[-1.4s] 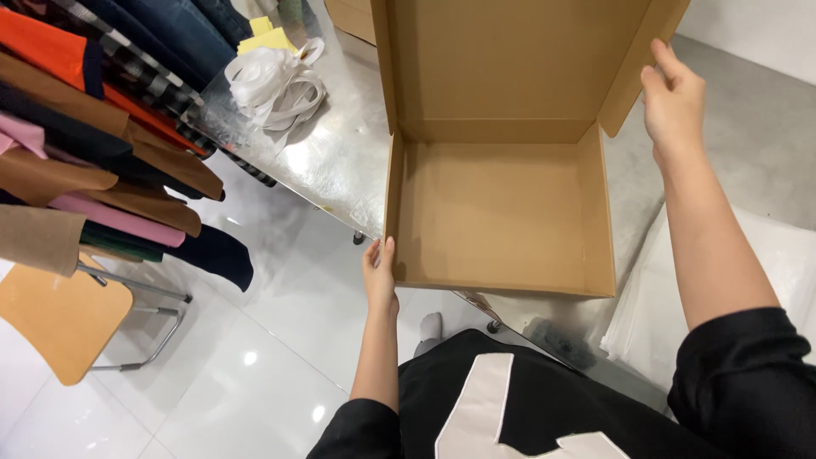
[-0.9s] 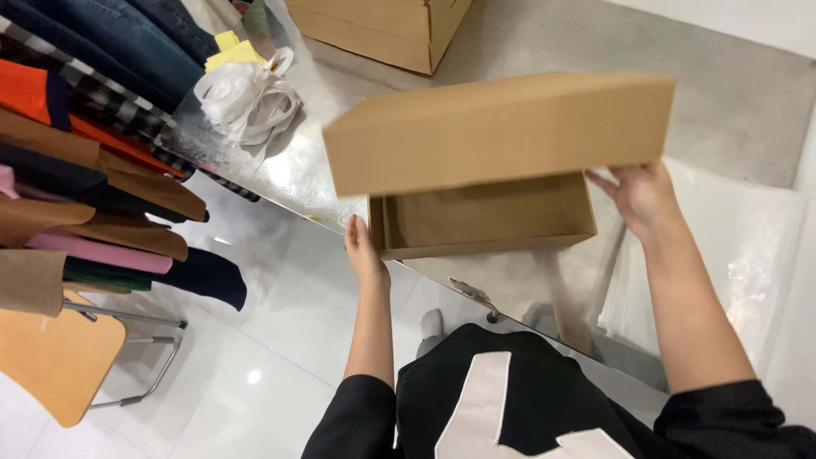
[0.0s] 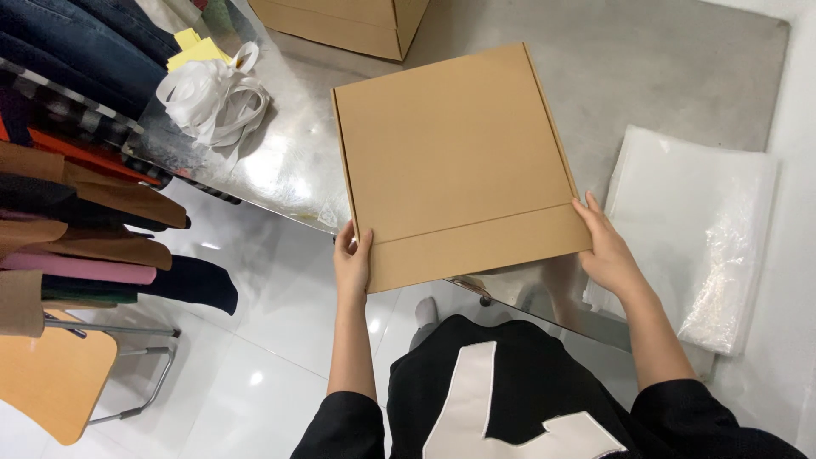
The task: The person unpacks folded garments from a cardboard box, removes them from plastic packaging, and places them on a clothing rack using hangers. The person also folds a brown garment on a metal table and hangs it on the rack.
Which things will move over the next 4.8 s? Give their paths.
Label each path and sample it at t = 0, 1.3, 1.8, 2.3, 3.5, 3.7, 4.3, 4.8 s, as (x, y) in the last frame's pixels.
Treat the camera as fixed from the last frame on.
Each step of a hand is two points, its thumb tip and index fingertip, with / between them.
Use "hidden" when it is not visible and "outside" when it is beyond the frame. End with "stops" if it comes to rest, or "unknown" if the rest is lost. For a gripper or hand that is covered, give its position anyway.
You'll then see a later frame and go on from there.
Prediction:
brown cardboard mailer box: (456, 166) (472, 147) (481, 146) (488, 139) outside hidden outside outside
left hand: (372, 231)/(354, 221) (250, 207)/(277, 162) (248, 204)/(282, 165) (248, 154)/(271, 104) outside unknown
right hand: (590, 258)/(574, 199) (636, 129)/(649, 76) (689, 113)/(692, 36) (787, 43)/(686, 2) unknown

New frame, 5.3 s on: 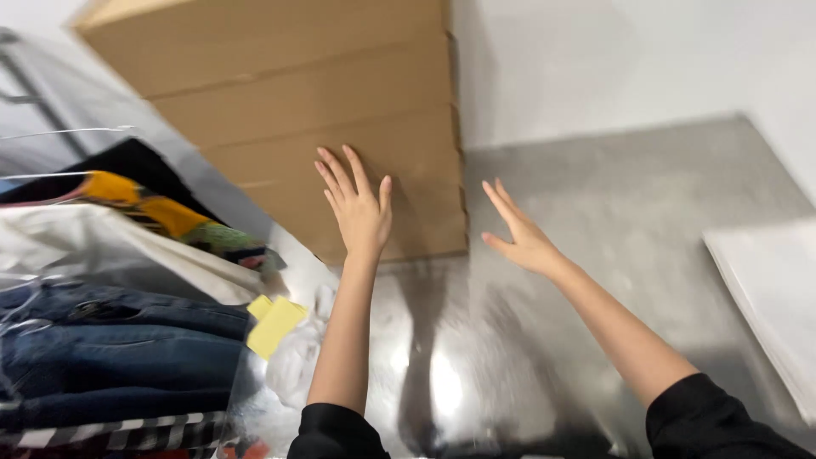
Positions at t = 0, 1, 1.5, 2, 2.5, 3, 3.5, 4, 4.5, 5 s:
stack of clear plastic bags: (771, 306) (771, 306) outside outside (759, 298) (553, 251) (510, 188) (514, 206) stops
left hand: (387, 179)/(348, 148) (789, 383)/(750, 362) outside/(756, 360) outside/(793, 370) (750, 371)/(710, 364) (544, 305)/(517, 308) (465, 262)/(471, 266) (490, 280)/(491, 272) (524, 324)/(525, 301) (524, 372)/(511, 346)
right hand: (482, 235)/(483, 181) outside outside outside outside/(813, 413) (592, 314)/(598, 323) (521, 244)/(529, 252) (556, 285)/(550, 283) (561, 335)/(570, 310) (572, 378)/(564, 338)

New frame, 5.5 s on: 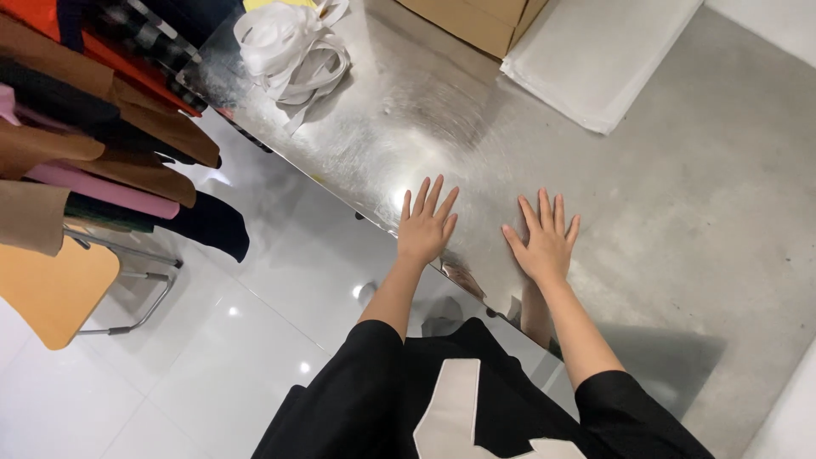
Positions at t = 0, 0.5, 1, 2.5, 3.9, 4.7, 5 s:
brown T-shirt: (89, 87) (89, 87) (89, 87) (34, 39) (80, 97) (135, 141) (173, 156)
left hand: (457, 215)/(458, 188) (372, 219)/(370, 194) (133, 201)/(126, 190) outside outside outside outside
right hand: (503, 226)/(520, 197) (404, 230)/(414, 200) (209, 174)/(208, 155) outside outside outside (22, 110)/(16, 106)

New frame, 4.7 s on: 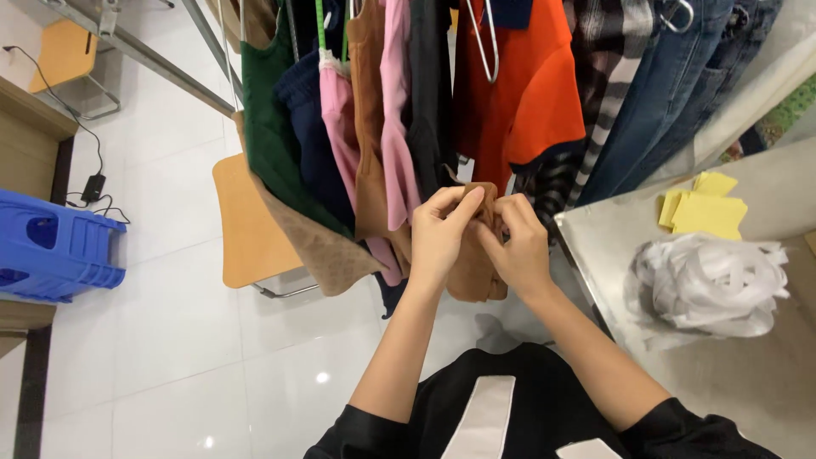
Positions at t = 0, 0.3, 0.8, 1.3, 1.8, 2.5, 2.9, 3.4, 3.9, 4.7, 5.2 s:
brown T-shirt: (477, 242) (501, 298) outside outside outside outside outside outside outside outside outside
left hand: (483, 194)/(483, 194) (490, 264)/(495, 260) (507, 374)/(524, 332) outside outside outside outside outside outside outside outside
right hand: (475, 219)/(485, 216) (540, 278)/(537, 270) outside outside outside outside outside outside outside outside outside

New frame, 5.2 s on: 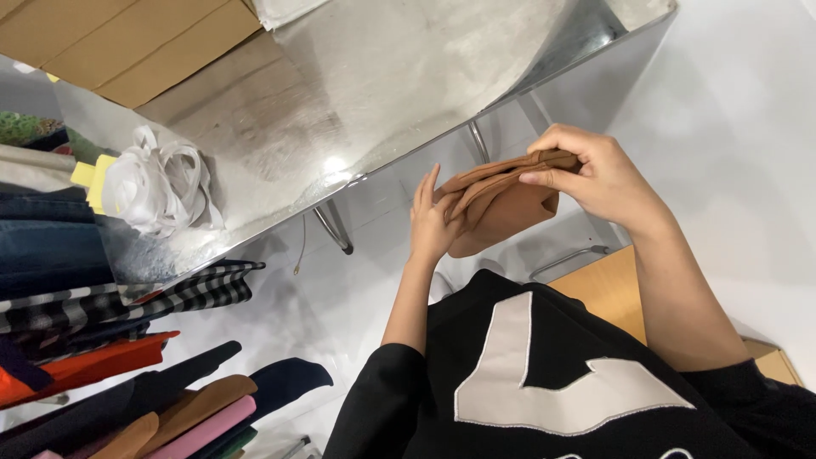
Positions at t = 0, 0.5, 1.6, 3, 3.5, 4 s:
brown T-shirt: (504, 201) (524, 197) (498, 172) (477, 123) (472, 41) outside
left hand: (458, 215)/(459, 198) (467, 222)/(468, 208) (393, 220)/(399, 212) (328, 160)/(330, 159) (307, 122)/(295, 115) (292, 26)/(291, 35)
right hand: (523, 181)/(522, 168) (539, 178)/(538, 167) (569, 109)/(572, 94) (582, 64)/(618, 15) unknown

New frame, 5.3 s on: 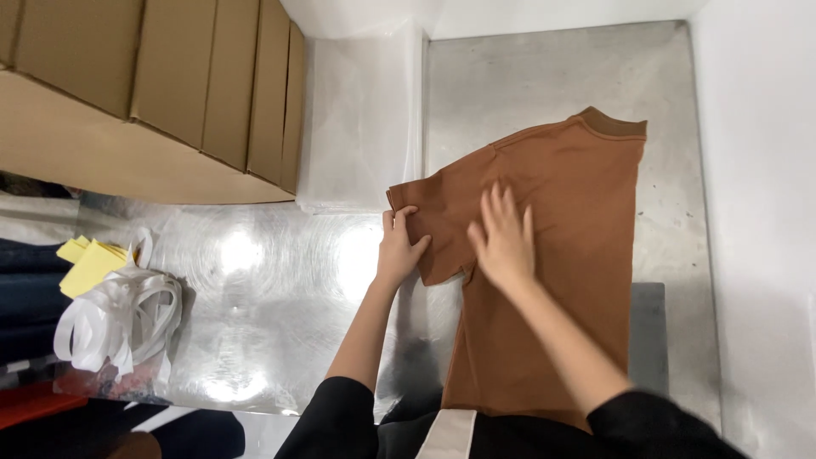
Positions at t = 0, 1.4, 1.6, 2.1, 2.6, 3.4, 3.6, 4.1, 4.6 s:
brown T-shirt: (548, 255) (548, 303) (551, 307) (544, 298) (539, 282) (548, 280) (546, 290) (552, 302) (550, 336)
left hand: (427, 239)/(415, 211) (479, 311)/(437, 255) (475, 302)/(446, 258) (459, 284)/(473, 265) (480, 276)/(469, 264) (533, 154)/(515, 140) (543, 167)/(532, 176) (506, 209)/(513, 200) (493, 242)/(502, 238)
right hand: (471, 226)/(483, 203) (490, 262)/(499, 237) (518, 272)/(531, 243) (617, 263)/(632, 246) (573, 159)/(580, 133) (599, 194)/(605, 186) (593, 233)/(609, 214) (569, 210)/(574, 186) (590, 263)/(573, 247)

